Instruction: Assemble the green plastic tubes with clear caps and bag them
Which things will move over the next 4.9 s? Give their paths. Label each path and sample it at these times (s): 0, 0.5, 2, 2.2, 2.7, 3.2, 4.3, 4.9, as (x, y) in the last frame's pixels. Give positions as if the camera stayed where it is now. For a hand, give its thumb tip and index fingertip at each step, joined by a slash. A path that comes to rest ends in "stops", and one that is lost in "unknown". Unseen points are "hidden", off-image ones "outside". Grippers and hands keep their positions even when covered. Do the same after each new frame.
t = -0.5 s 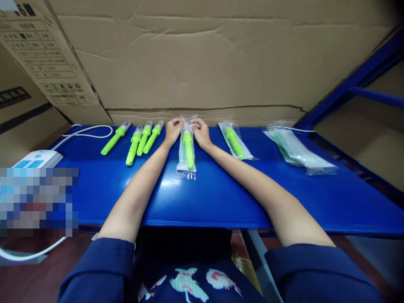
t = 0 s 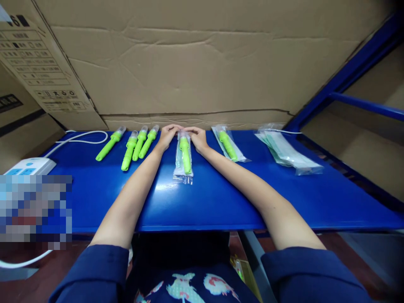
green tube in clear bag: (185, 155) (187, 155) (184, 154) (185, 152) (202, 153) (209, 158) (217, 145) (217, 145)
left hand: (180, 127)/(182, 129) (183, 130)/(180, 123) (188, 125)/(180, 135) (185, 121)/(181, 134) (188, 126)/(189, 138) (182, 120)/(188, 139) (171, 126)/(171, 122) (154, 131)/(152, 130)
right hand: (188, 133)/(185, 131) (185, 124)/(189, 129) (184, 123)/(189, 136) (185, 123)/(190, 137) (202, 129)/(200, 129) (195, 146)/(195, 137) (260, 126)/(273, 122) (271, 114)/(279, 113)

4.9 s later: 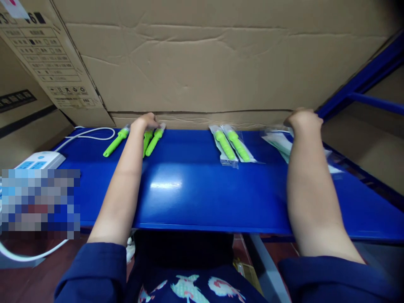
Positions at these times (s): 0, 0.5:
right hand: (282, 115)/(290, 115) (212, 122)/(203, 120)

